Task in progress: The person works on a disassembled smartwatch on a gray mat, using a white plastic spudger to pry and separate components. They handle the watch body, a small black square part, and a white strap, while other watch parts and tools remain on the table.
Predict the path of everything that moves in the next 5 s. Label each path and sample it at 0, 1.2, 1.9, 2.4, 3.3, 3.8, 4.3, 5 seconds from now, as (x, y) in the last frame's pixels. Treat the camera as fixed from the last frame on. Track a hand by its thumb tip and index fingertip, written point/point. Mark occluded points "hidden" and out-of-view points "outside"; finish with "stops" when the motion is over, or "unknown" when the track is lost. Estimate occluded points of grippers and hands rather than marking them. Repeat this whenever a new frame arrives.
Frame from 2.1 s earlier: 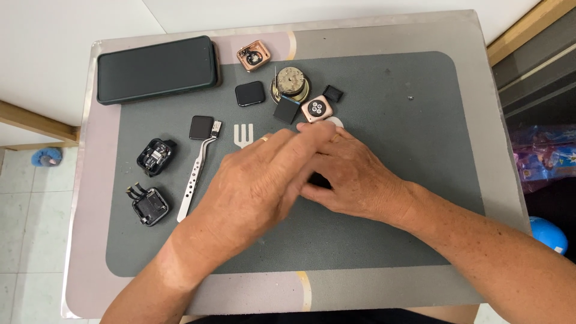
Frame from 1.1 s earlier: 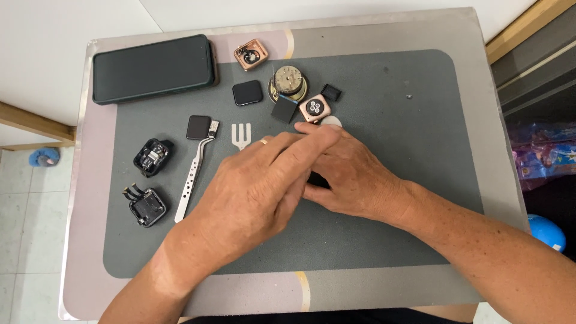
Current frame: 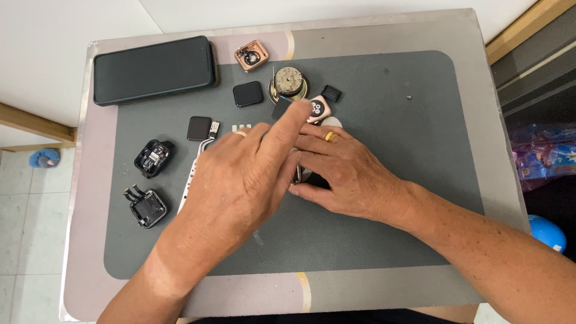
left hand: (285, 143)/(302, 105) (299, 146)/(323, 135) (295, 157)/(330, 136) (302, 148)/(314, 121) (309, 153)/(323, 134) (303, 151)/(307, 120) (316, 157)/(317, 125) (304, 170)/(333, 142)
right hand: (289, 185)/(287, 164) (293, 185)/(286, 149) (293, 184)/(292, 159) (292, 182)/(302, 174) (294, 183)/(297, 170) (290, 184)/(293, 169) (294, 183)/(287, 160) (294, 184)/(283, 148)

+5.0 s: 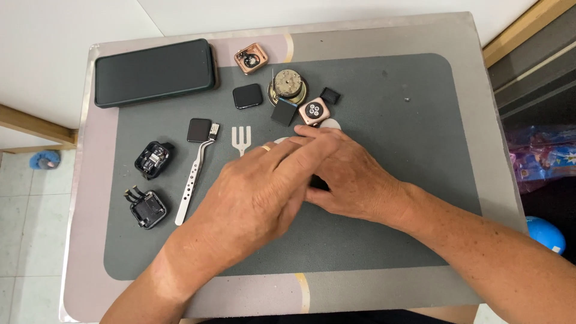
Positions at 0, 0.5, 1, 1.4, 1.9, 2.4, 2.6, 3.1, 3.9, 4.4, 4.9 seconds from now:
left hand: (302, 171)/(331, 143) (290, 174)/(331, 143) (296, 173)/(322, 145) (287, 148)/(304, 122) (294, 149)/(313, 135) (284, 153)/(313, 138) (317, 158)/(312, 134) (298, 177)/(324, 139) (298, 151)/(305, 129) (282, 158)/(316, 136) (280, 167)/(322, 136)
right hand: (294, 185)/(282, 150) (291, 185)/(282, 151) (294, 185)/(285, 156) (288, 186)/(291, 168) (294, 185)/(288, 158) (292, 184)/(285, 148) (292, 184)/(283, 158) (296, 182)/(287, 151) (288, 187)/(287, 167) (293, 183)/(283, 151) (290, 185)/(289, 161)

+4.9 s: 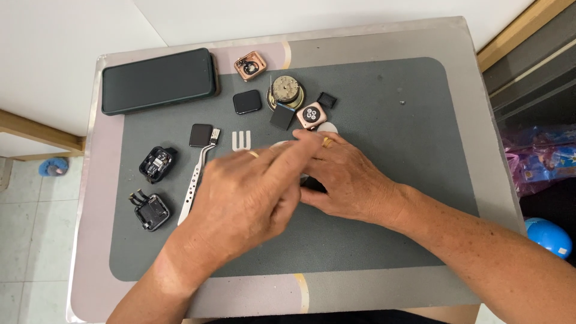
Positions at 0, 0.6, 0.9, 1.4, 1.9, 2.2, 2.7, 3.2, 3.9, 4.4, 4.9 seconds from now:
left hand: (277, 169)/(316, 138) (276, 166)/(297, 149) (273, 160)/(296, 153) (284, 159)/(287, 167) (292, 168)/(315, 152) (300, 167)/(314, 135) (301, 163)/(311, 136) (274, 169)/(301, 156) (290, 153)/(303, 139) (295, 163)/(315, 142) (296, 155)/(277, 168)
right hand: (289, 188)/(287, 164) (291, 186)/(286, 161) (290, 187)/(284, 161) (292, 187)/(286, 160) (293, 184)/(291, 165) (290, 186)/(284, 160) (290, 186)/(285, 159) (292, 186)/(288, 162) (290, 187)/(292, 172) (291, 188)/(297, 173) (292, 192)/(287, 166)

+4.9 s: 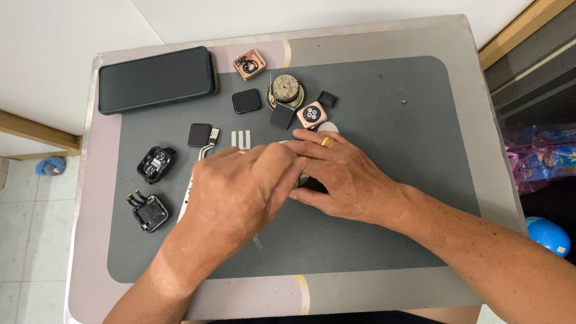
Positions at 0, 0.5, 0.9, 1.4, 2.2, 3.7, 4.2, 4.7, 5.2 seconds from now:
left hand: (298, 155)/(278, 168) (308, 166)/(317, 131) (304, 170)/(321, 142) (292, 172)/(323, 148) (300, 174)/(323, 153) (290, 148)/(319, 138) (297, 150)/(316, 135) (295, 154)/(314, 132) (291, 174)/(332, 156)
right hand: (293, 191)/(288, 166) (290, 188)/(283, 163) (294, 189)/(284, 154) (292, 185)/(282, 158) (294, 188)/(284, 158) (294, 186)/(287, 156) (290, 189)/(289, 163) (288, 181)/(293, 173) (290, 184)/(280, 156)

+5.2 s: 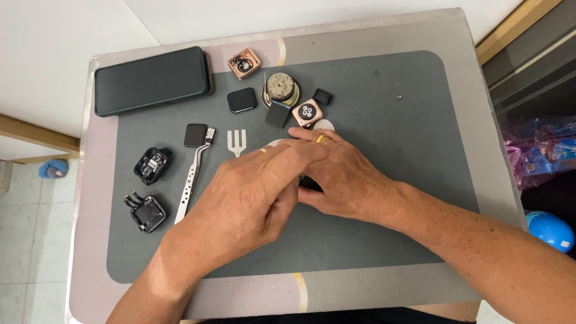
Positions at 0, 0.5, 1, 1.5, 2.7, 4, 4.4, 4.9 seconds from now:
left hand: (285, 174)/(325, 155) (292, 161)/(301, 126) (292, 166)/(306, 126) (289, 169)/(304, 123) (292, 145)/(293, 124) (288, 163)/(306, 127) (288, 174)/(317, 144) (280, 151)/(293, 129)
right hand: (287, 184)/(276, 156) (282, 186)/(284, 171) (283, 184)/(285, 171) (285, 180)/(279, 164) (284, 188)/(282, 166) (282, 187)/(286, 170) (290, 184)/(293, 171) (285, 189)/(288, 172)

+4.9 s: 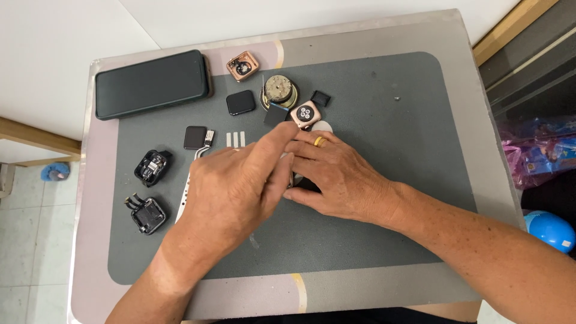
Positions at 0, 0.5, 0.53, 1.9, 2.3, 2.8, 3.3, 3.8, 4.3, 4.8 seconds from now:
left hand: (278, 152)/(291, 130) (288, 154)/(298, 127) (288, 157)/(304, 131) (295, 159)/(306, 124) (292, 157)/(310, 126) (286, 155)/(298, 118) (295, 168)/(317, 139) (284, 166)/(308, 149) (287, 156)/(310, 137) (287, 163)/(311, 136)
right hand: (284, 190)/(286, 172) (281, 188)/(285, 170) (283, 187)/(286, 170) (284, 186)/(288, 176) (285, 184)/(293, 175) (283, 190)/(283, 169) (287, 187)/(288, 172) (286, 188)/(277, 158) (287, 186)/(285, 168) (285, 189)/(278, 159)

